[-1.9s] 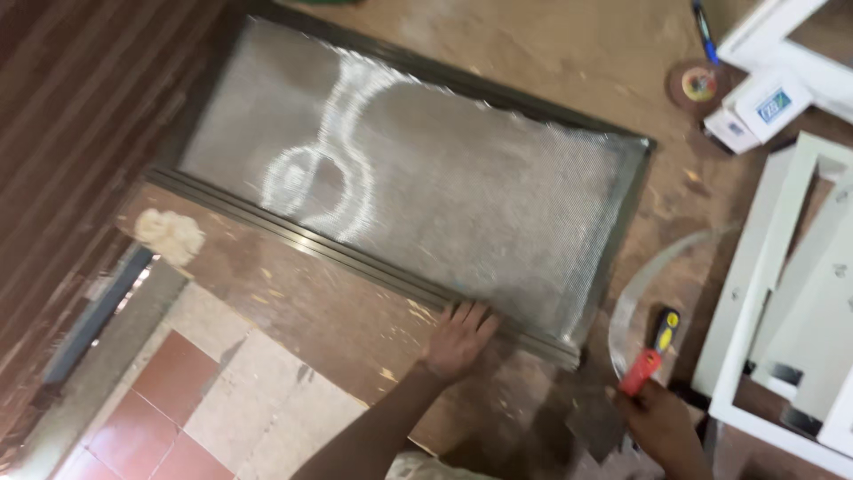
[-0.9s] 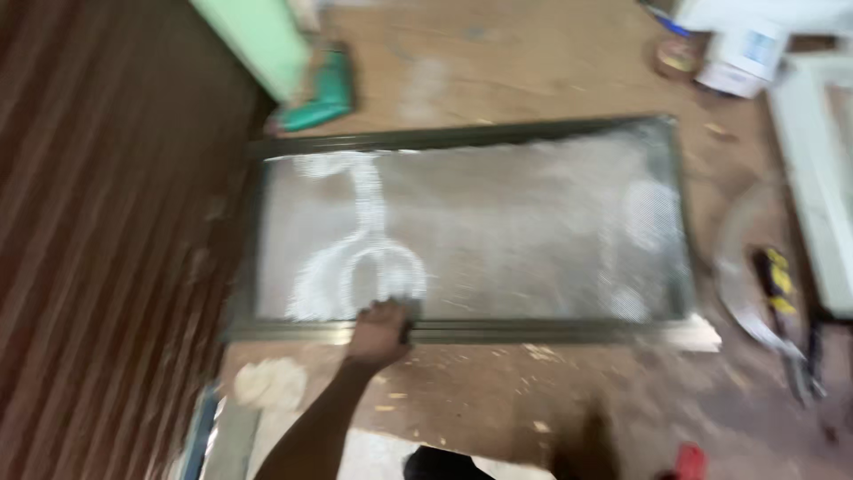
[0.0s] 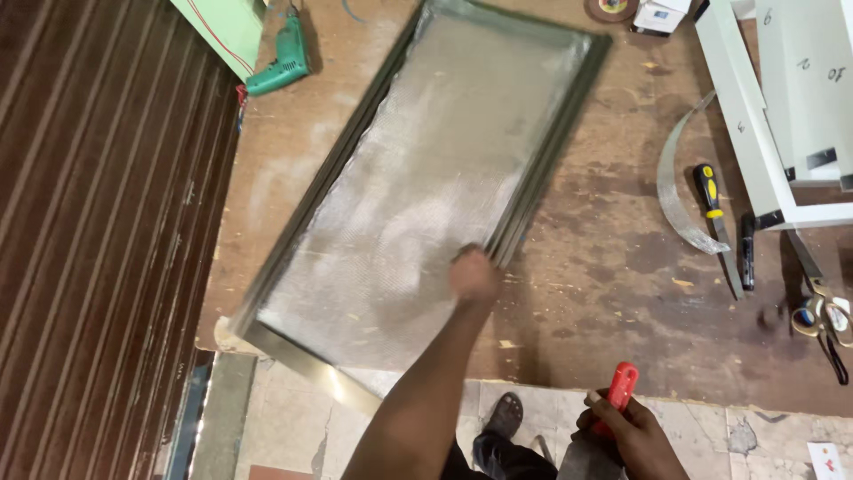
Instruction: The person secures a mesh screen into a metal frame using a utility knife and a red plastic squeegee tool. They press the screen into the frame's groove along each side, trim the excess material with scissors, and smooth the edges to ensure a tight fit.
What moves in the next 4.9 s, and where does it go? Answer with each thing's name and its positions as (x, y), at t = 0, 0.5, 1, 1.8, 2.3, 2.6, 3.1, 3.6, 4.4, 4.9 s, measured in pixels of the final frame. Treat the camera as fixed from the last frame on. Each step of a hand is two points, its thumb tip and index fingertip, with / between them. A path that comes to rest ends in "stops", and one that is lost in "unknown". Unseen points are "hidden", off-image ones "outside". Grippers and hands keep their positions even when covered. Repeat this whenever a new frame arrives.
metal frame with mesh screen: (424, 187) (504, 204) (490, 202) (538, 209) (544, 239) (540, 244) (522, 201) (532, 210) (532, 216) (525, 217)
red-handled putty knife: (606, 420) (611, 421) (605, 393) (535, 322) (508, 319) (507, 330) (520, 345) (497, 271) (504, 268) (487, 240)
left hand: (504, 267)/(481, 254) (401, 303)/(406, 262) (387, 340)/(372, 288) (446, 308)/(468, 292) (437, 318)/(451, 304) (438, 318)/(448, 302) (428, 318)/(450, 303) (421, 278)/(444, 260) (419, 266)/(426, 258) (419, 234)/(428, 219)
right hand: (594, 398)/(590, 401) (582, 399)/(608, 387) (588, 376)/(611, 366) (540, 314)/(545, 313) (504, 318)/(512, 315) (509, 331)/(515, 330) (519, 343)/(522, 341) (497, 267)/(503, 267) (505, 262)/(511, 261) (488, 236)/(495, 239)

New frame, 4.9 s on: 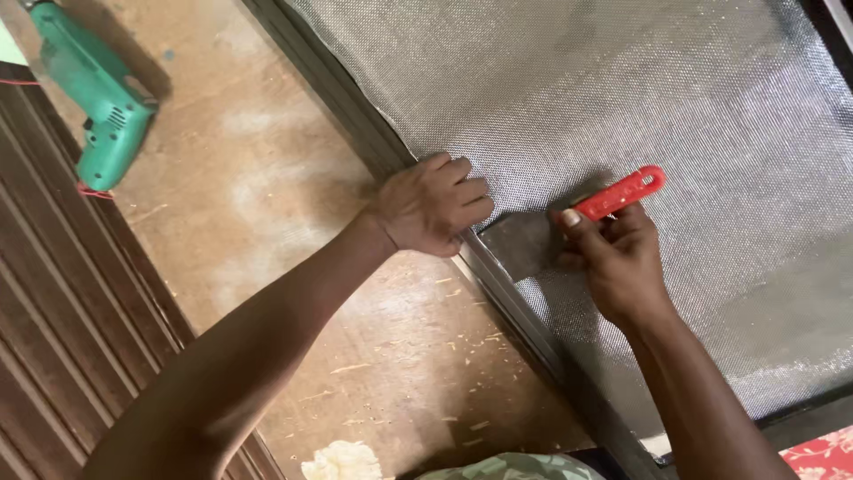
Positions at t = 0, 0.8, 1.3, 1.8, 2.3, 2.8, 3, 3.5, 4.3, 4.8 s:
metal frame with mesh screen: (613, 147) (610, 141) (620, 142) (641, 164) (629, 160) (609, 167) (613, 167) (613, 170) (617, 165) (610, 163)
red-handled putty knife: (569, 217) (571, 212) (547, 199) (638, 182) (540, 184) (541, 186) (541, 182) (522, 191) (505, 156) (491, 171)
left hand: (458, 237)/(461, 212) (457, 244)/(467, 211) (454, 245)/(470, 196) (480, 284)/(485, 230) (437, 230)/(448, 192) (441, 243)/(453, 199) (442, 244)/(455, 202) (437, 242)/(444, 203) (393, 206)/(402, 159) (400, 209)/(404, 175)
right hand: (571, 215)/(579, 207) (562, 211)/(568, 206) (540, 201)/(550, 196) (637, 177)/(639, 174) (543, 181)/(549, 174) (545, 179)/(550, 176) (539, 179)/(545, 175) (516, 192)/(527, 183) (501, 153)/(510, 150) (481, 170)/(493, 163)

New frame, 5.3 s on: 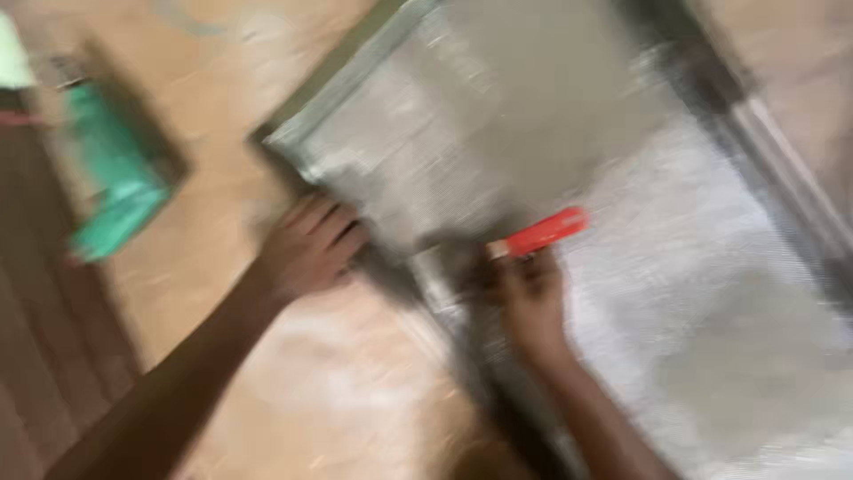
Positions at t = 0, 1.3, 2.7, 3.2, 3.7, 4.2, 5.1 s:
metal frame with mesh screen: (640, 267) (602, 230) (567, 213) (623, 232) (608, 321) (535, 337) (428, 303)
red-handled putty knife: (500, 251) (452, 218) (431, 173) (587, 266) (740, 434) outside (767, 389)
left hand: (356, 270)/(365, 229) (368, 268)/(384, 219) (349, 233)/(360, 190) (333, 247)/(346, 208) (315, 334)/(322, 288) (315, 419)/(305, 373) outside
right hand: (495, 250)/(502, 239) (442, 217)/(453, 209) (416, 172)/(428, 169) (592, 268)/(594, 250) (683, 382)/(688, 381) outside (749, 362)/(734, 350)

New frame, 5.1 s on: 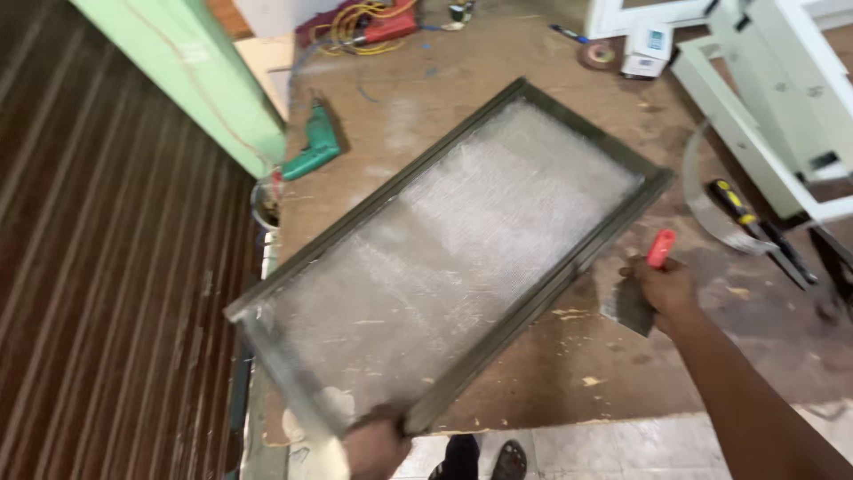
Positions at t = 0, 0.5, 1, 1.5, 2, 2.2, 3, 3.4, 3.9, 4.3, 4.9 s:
metal frame with mesh screen: (453, 253) (527, 218) (535, 242) (538, 264) (535, 271) (533, 272) (523, 288) (521, 261) (514, 229) (510, 226) (520, 236)
red-handled putty knife: (644, 277) (656, 380) (482, 284) (458, 268) (453, 278) (453, 280) (443, 316) (518, 332) (675, 377) (683, 316) (449, 232)
left hand: (415, 432)/(408, 414) (546, 384)/(533, 380) (415, 286)/(431, 281) (410, 298)/(429, 294) (405, 306)/(431, 300) (405, 308)/(429, 302) (399, 309)/(419, 298) (405, 298)/(428, 292) (399, 296)/(420, 287) (384, 382)/(396, 354) (396, 249)/(405, 223)
right hand: (627, 254)/(624, 258) (670, 364)/(663, 360) (489, 323)/(491, 319) (467, 325)/(468, 324) (463, 336)/(465, 338) (461, 341)/(465, 343) (437, 375)/(442, 377) (560, 393)/(554, 398) (689, 363)/(699, 395) (692, 314)/(683, 315) (457, 264)/(456, 265)

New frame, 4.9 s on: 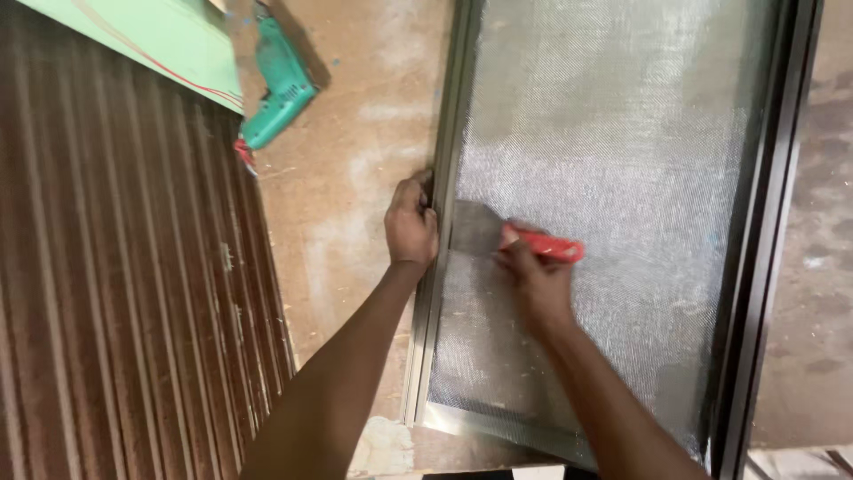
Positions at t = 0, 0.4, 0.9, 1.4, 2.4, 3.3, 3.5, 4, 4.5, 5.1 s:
metal frame with mesh screen: (606, 167) (613, 154) (613, 165) (604, 169) (594, 152) (549, 218) (525, 206) (559, 121) (557, 146) (560, 157)
red-handled putty knife: (509, 237) (528, 169) (525, 148) (542, 118) outside outside stops
left hand: (422, 209)/(428, 172) (435, 217)/(435, 161) (439, 221)/(439, 171) (441, 228)/(438, 173) (435, 287)/(407, 252) (446, 443)/(407, 416) (442, 439)/(407, 410) (500, 401)/(492, 367) (486, 382)/(479, 363) (507, 370)/(499, 357)
right hand: (513, 228)/(510, 223) (536, 177)/(529, 172) (532, 159)/(527, 157) (535, 134)/(533, 133) outside (711, 440)/(745, 373) (712, 400)/(736, 334) (689, 376)/(680, 349) (512, 388)/(505, 371) (519, 383)/(514, 377)

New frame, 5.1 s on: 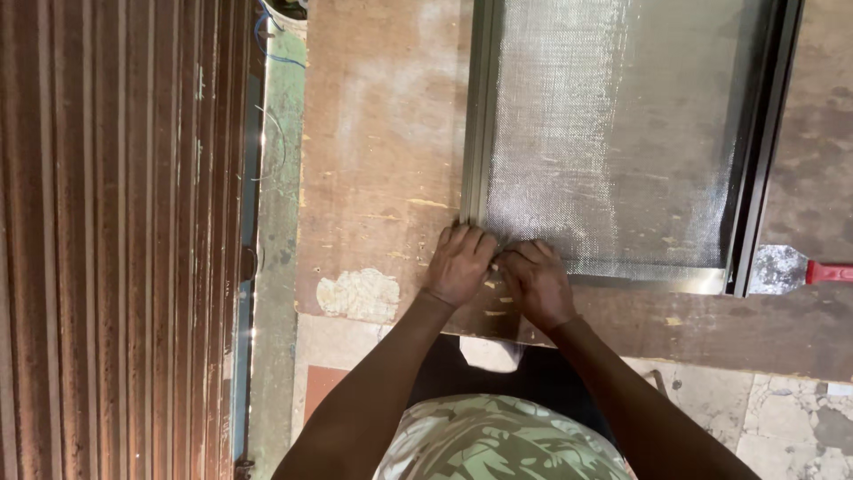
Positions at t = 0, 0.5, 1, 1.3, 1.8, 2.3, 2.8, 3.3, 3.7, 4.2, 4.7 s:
metal frame with mesh screen: (624, 73) (624, 82) (624, 90) (624, 88) (622, 93) (623, 79) (624, 67) (615, 81) (615, 75) stops
left hand: (490, 259)/(489, 245) (483, 255)/(488, 244) (493, 263)/(496, 247) (495, 254)/(493, 250) (494, 260)/(495, 249) (494, 257)/(497, 243) (490, 255)/(491, 242) (571, 263)/(572, 254) (567, 259)/(569, 255) stops
right hand: (504, 267)/(501, 261) (496, 267)/(496, 260) (509, 266)/(509, 263) (507, 263)/(510, 259) (531, 262)/(534, 261) (574, 276)/(569, 268) (580, 276)/(581, 265) (599, 274)/(596, 268) (630, 283)/(621, 271) (637, 283)/(638, 272) (653, 276)/(656, 277)

